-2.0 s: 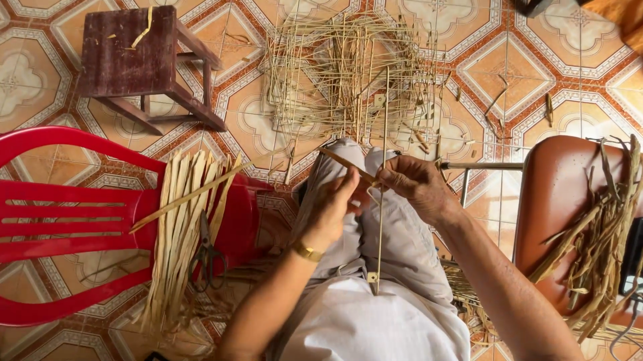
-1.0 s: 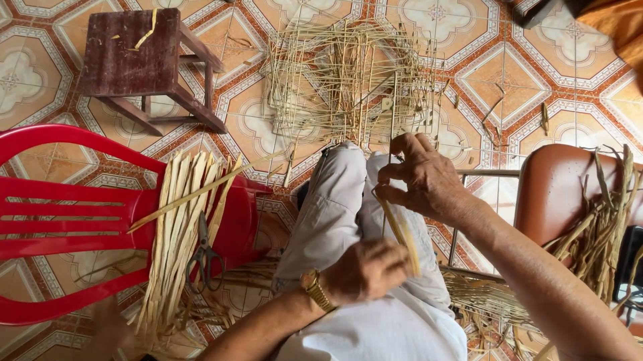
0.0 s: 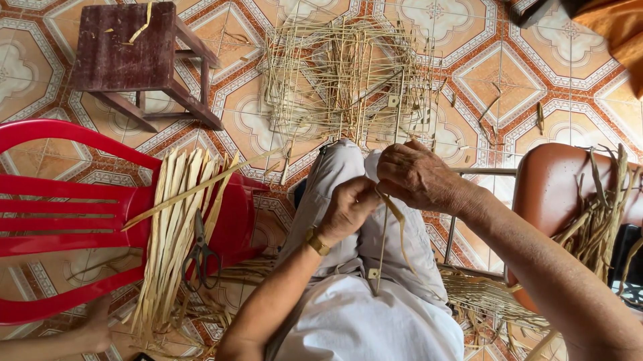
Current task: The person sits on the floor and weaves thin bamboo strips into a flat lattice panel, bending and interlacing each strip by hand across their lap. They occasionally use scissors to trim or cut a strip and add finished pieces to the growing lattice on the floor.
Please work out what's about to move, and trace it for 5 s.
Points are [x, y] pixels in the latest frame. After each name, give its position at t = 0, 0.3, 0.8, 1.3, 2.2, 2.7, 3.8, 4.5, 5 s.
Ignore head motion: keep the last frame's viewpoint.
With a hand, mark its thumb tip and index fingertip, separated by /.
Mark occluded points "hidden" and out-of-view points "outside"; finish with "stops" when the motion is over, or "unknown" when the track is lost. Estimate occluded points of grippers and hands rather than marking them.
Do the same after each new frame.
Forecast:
flat dried fiber strip: [400, 221] [386, 224] [407, 212] [373, 151] [382, 130] [419, 99] [366, 150] [363, 164] [365, 158]
left hand: [373, 190]/[377, 191] [376, 184]/[374, 176] [369, 154]/[373, 151] [354, 121]/[354, 123] [374, 111]/[381, 94] [400, 163]/[396, 163] [366, 176]/[372, 153] [353, 198]/[359, 185] [371, 198]/[372, 178]
right hand: [380, 190]/[383, 177] [379, 184]/[382, 176] [384, 164]/[395, 159] [405, 182]/[407, 177] [391, 182]/[389, 177] [387, 183]/[386, 181] [386, 180]/[384, 180] [385, 186]/[382, 181] [380, 189]/[378, 187]

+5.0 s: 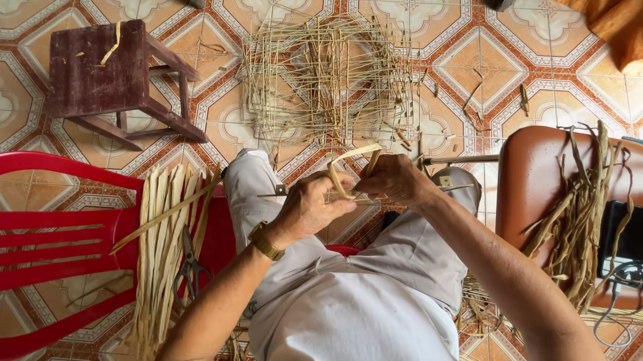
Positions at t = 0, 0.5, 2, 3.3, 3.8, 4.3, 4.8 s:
flat dried fiber strip: [342, 159] [364, 173] [350, 199] [331, 161] [338, 150] [326, 144] [350, 187]
left hand: [349, 200]/[349, 179] [356, 191]/[356, 180] [323, 219]/[323, 219] [343, 197]/[336, 188] [317, 151]/[314, 134] [344, 163]/[348, 163] [360, 222]/[367, 207]
right hand: [360, 189]/[359, 186] [369, 190]/[362, 182] [373, 174]/[368, 181] [364, 184]/[359, 181] [369, 177]/[362, 180] [368, 179]/[361, 181] [370, 169]/[362, 177]

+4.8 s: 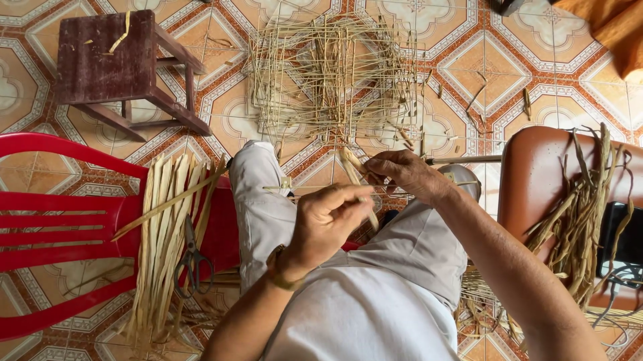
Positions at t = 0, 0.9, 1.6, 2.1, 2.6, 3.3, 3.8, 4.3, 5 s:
flat dried fiber strip: [354, 178] [339, 150] [358, 159] [365, 162] [360, 201] [329, 172] [331, 168] [362, 218] [331, 158]
left hand: [364, 210]/[371, 196] [356, 171]/[353, 160] [374, 192]/[377, 181] [348, 191]/[353, 189] [354, 194]/[356, 181] [320, 198]/[312, 189] [341, 169]/[333, 180] [359, 251]/[368, 251] [333, 158]/[333, 152]
right hand: [374, 162]/[364, 171] [374, 165]/[364, 169] [378, 167]/[365, 168] [377, 162]/[365, 172] [364, 175]/[361, 177] [368, 180]/[362, 176] [367, 172]/[365, 176] [366, 162]/[360, 169] [358, 166]/[357, 170]

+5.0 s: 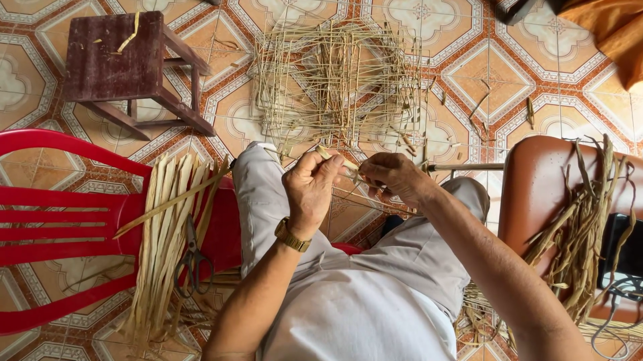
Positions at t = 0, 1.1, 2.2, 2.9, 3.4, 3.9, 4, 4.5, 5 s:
thin metal wire frame: [370, 187] [368, 188] [369, 185] [371, 184] [361, 182] [364, 175] [365, 173] [367, 172] [361, 168]
flat dried fiber strip: [337, 160] [350, 167] [328, 164] [310, 140] [341, 180] [344, 164] [344, 154] [349, 142] [350, 145]
left hand: [338, 159]/[339, 154] [346, 181]/[336, 168] [333, 177]/[317, 164] [351, 175]/[347, 177] [345, 182]/[340, 186] [339, 169]/[334, 174] [332, 152]/[329, 156] [350, 140]/[343, 141] [341, 144]/[342, 141]
right hand: [363, 169]/[361, 173] [364, 172]/[360, 172] [358, 170]/[359, 179] [358, 174]/[353, 174] [358, 164]/[352, 163] [368, 156]/[363, 157] [368, 158]/[362, 157] [368, 154]/[365, 155] [361, 152]/[360, 156]

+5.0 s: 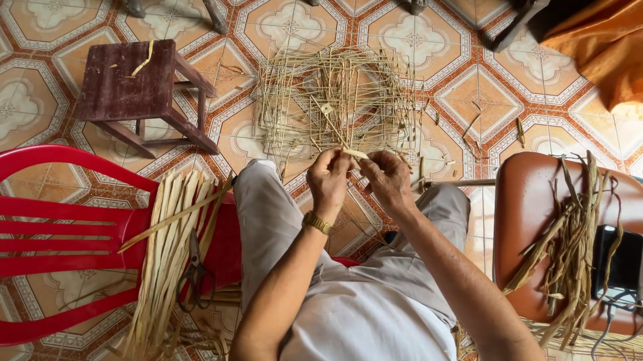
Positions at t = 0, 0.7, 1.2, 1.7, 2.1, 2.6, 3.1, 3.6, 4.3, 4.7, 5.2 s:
thin metal wire frame: [364, 175] [360, 172] [356, 175] [351, 179] [358, 178] [359, 178] [356, 179] [355, 182] [365, 181] [371, 193] [381, 190]
flat dried fiber strip: [354, 153] [365, 150] [355, 154] [344, 169] [355, 175] [343, 187] [373, 228] [371, 231] [368, 216] [404, 213] [414, 212]
left hand: [344, 152]/[346, 150] [355, 151]/[353, 148] [351, 160]/[342, 153] [337, 177]/[338, 179] [355, 199]/[356, 200] [338, 209]/[343, 214] [372, 220]/[373, 228] [370, 228]/[372, 234] [369, 218]/[375, 224] [376, 201]/[367, 188] [370, 177]/[369, 176]
right hand: [364, 160]/[363, 164] [365, 162]/[363, 162] [360, 165]/[358, 164] [364, 166]/[355, 163] [365, 163]/[358, 162] [370, 165]/[357, 165] [355, 161]/[352, 176] [347, 173]/[347, 181] [370, 172]/[365, 166] [370, 186]/[374, 178] [387, 182]/[389, 180]

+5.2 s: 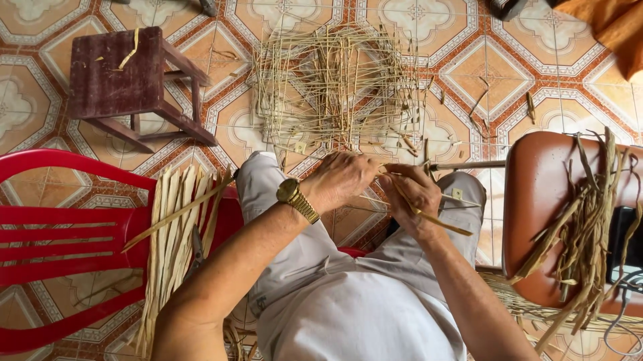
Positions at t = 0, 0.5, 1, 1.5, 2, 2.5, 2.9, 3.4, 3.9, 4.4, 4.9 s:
flat dried fiber strip: [412, 206] [414, 200] [416, 197] [421, 194] [424, 189] [427, 187] [424, 183] [425, 178] [429, 183] [434, 176] [439, 149]
left hand: [367, 171]/[366, 169] [369, 178]/[357, 180] [366, 184]/[355, 177] [372, 177]/[355, 181] [370, 175]/[367, 176] [366, 174]/[360, 177] [367, 172]/[355, 180] [377, 169]/[375, 167] [368, 178]/[362, 166] [364, 171]/[360, 159] [201, 259]/[191, 256]
right hand: [383, 175]/[386, 174] [382, 179]/[382, 177] [386, 178]/[385, 179] [394, 177]/[390, 178] [397, 176]/[394, 176] [396, 174]/[392, 175] [394, 177]/[389, 176] [396, 175]/[390, 175] [398, 177]/[394, 178] [401, 163]/[397, 164] [408, 149]/[408, 149]

